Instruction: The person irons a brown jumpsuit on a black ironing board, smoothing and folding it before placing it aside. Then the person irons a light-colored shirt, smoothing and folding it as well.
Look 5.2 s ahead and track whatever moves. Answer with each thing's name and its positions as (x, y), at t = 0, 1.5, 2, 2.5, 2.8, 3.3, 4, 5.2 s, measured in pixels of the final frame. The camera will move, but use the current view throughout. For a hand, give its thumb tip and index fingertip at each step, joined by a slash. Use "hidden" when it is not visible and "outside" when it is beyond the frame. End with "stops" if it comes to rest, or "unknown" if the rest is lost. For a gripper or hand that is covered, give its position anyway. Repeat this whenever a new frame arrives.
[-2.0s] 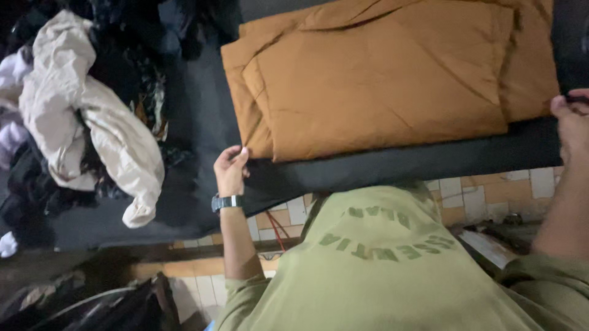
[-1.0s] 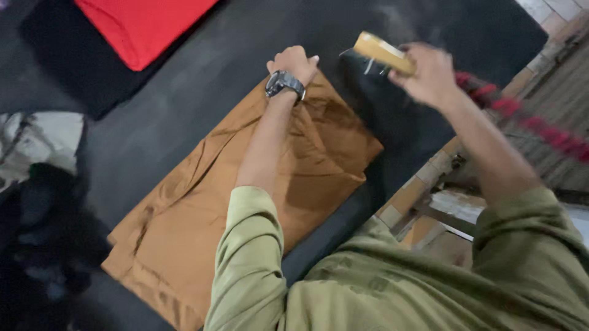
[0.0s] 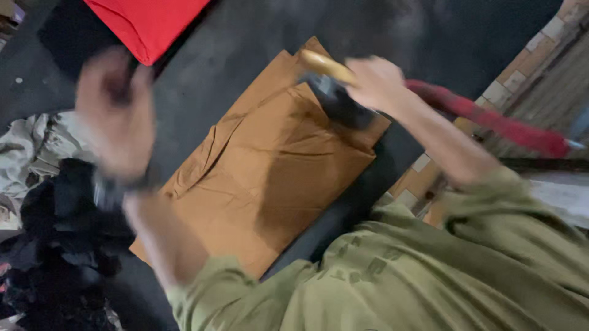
brown jumpsuit: (262, 165) (251, 177) (260, 163) (253, 166) (248, 174) (249, 181) (267, 166) (274, 167)
steam iron with wooden handle: (339, 92) (293, 123) (318, 197) (301, 95) (285, 226) (365, 112) (261, 105) (236, 136)
left hand: (145, 88)/(127, 83) (236, 272)/(238, 273) (245, 275)/(240, 273) (241, 275)/(234, 277) (244, 280)/(233, 280) (242, 284)/(233, 283) (192, 181)/(182, 178) (193, 149)/(190, 154)
right hand: (345, 88)/(351, 78) (289, 109)/(290, 88) (336, 184)/(322, 177) (292, 82)/(309, 73) (300, 212)/(288, 203) (373, 100)/(383, 86) (263, 90)/(267, 75) (245, 120)/(234, 105)

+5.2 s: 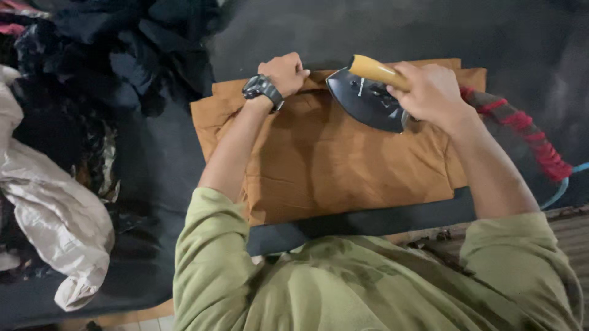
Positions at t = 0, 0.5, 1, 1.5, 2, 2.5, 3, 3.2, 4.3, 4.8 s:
brown jumpsuit: (339, 143) (335, 143) (335, 141) (351, 145) (343, 139) (339, 161) (339, 161) (339, 161) (327, 185) (351, 218)
steam iron with wooden handle: (370, 96) (374, 70) (371, 72) (314, 89) (350, 87) (226, 132) (234, 162) (238, 176) hidden (285, 226)
left hand: (307, 72)/(297, 73) (290, 98)/(284, 90) (274, 100)/(273, 97) (215, 96)/(220, 89) (205, 93)/(203, 96) (205, 180)/(202, 186) (224, 207)/(220, 209) (225, 208)/(221, 212) (252, 217)/(250, 216) (203, 216)/(200, 214)
right hand: (388, 90)/(389, 70) (382, 65)/(400, 46) (383, 64)/(397, 51) (325, 82)/(323, 65) (355, 80)/(366, 66) (230, 120)/(226, 109) (238, 169)/(190, 136) (250, 175)/(202, 158) unknown

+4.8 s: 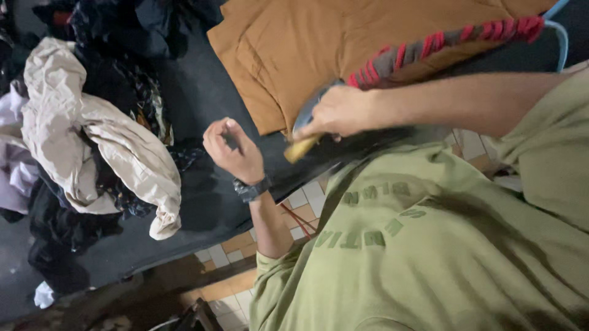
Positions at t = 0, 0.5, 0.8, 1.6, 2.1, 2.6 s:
steam iron with wooden handle: (318, 118) (367, 14) (357, 96) (333, 47) (339, 43) outside
left hand: (236, 123)/(234, 122) (302, 111)/(282, 84) (281, 59)/(259, 35) (393, 71)/(381, 71) (376, 81)/(365, 78) (289, 131)/(280, 127)
right hand: (331, 132)/(289, 136) (358, 42)/(317, 14) (372, 108)/(338, 98) (338, 41)/(337, 18) (343, 32)/(341, 1) outside

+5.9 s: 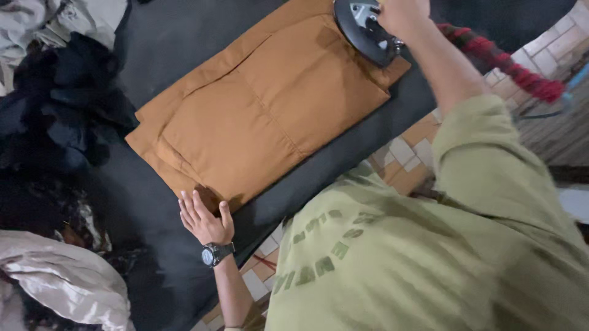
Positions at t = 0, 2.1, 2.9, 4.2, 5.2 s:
brown jumpsuit: (267, 106) (267, 106) (267, 106) (262, 92) outside
steam iron with wooden handle: (366, 29) (317, 54) outside stops
left hand: (223, 200)/(193, 191) (237, 183)/(211, 174) (229, 226)/(231, 218) (177, 181)/(177, 175) outside
right hand: (381, 23)/(385, 12) (320, 32)/(321, 14) unknown

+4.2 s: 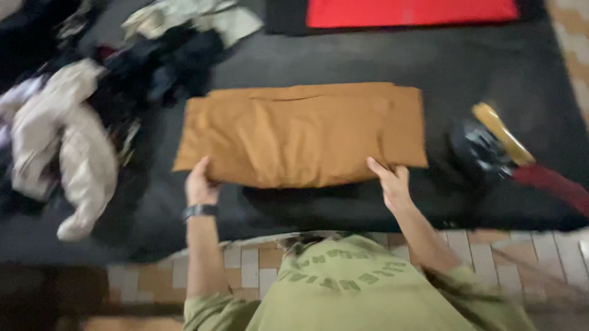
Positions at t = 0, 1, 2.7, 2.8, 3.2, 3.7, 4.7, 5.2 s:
brown jumpsuit: (302, 133) outside (274, 165) (240, 220) outside outside outside outside
folded red garment: (412, 11) (412, 11) (309, 207) (289, 256) outside outside outside outside
folded black garment: (290, 18) (290, 18) (81, 243) outside outside outside outside outside
left hand: (205, 156)/(209, 152) (304, 29)/(311, 37) (109, 227)/(110, 222) outside outside outside outside outside
right hand: (371, 163)/(376, 154) (472, 14)/(474, 23) unknown

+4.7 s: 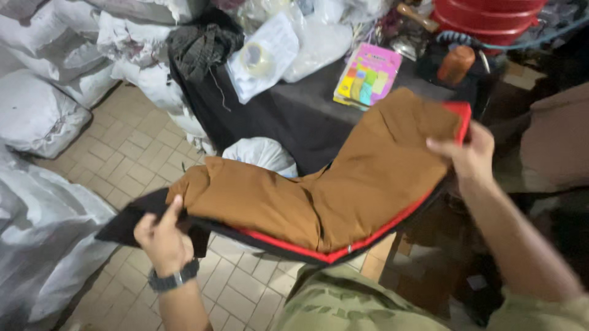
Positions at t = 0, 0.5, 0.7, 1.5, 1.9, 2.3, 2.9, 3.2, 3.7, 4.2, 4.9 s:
brown jumpsuit: (322, 198) (250, 18) (301, 37) (285, 41) hidden hidden hidden hidden hidden hidden hidden
folded red garment: (331, 256) (302, 55) (341, 70) (375, 40) hidden hidden hidden hidden hidden hidden hidden
folded black garment: (138, 219) (128, 99) (213, 132) outside hidden hidden hidden hidden hidden hidden hidden
left hand: (176, 200)/(165, 216) (157, 82)/(158, 94) (238, 125)/(241, 123) (318, 157)/(327, 166) (436, 287)/(433, 285) outside outside outside outside outside outside

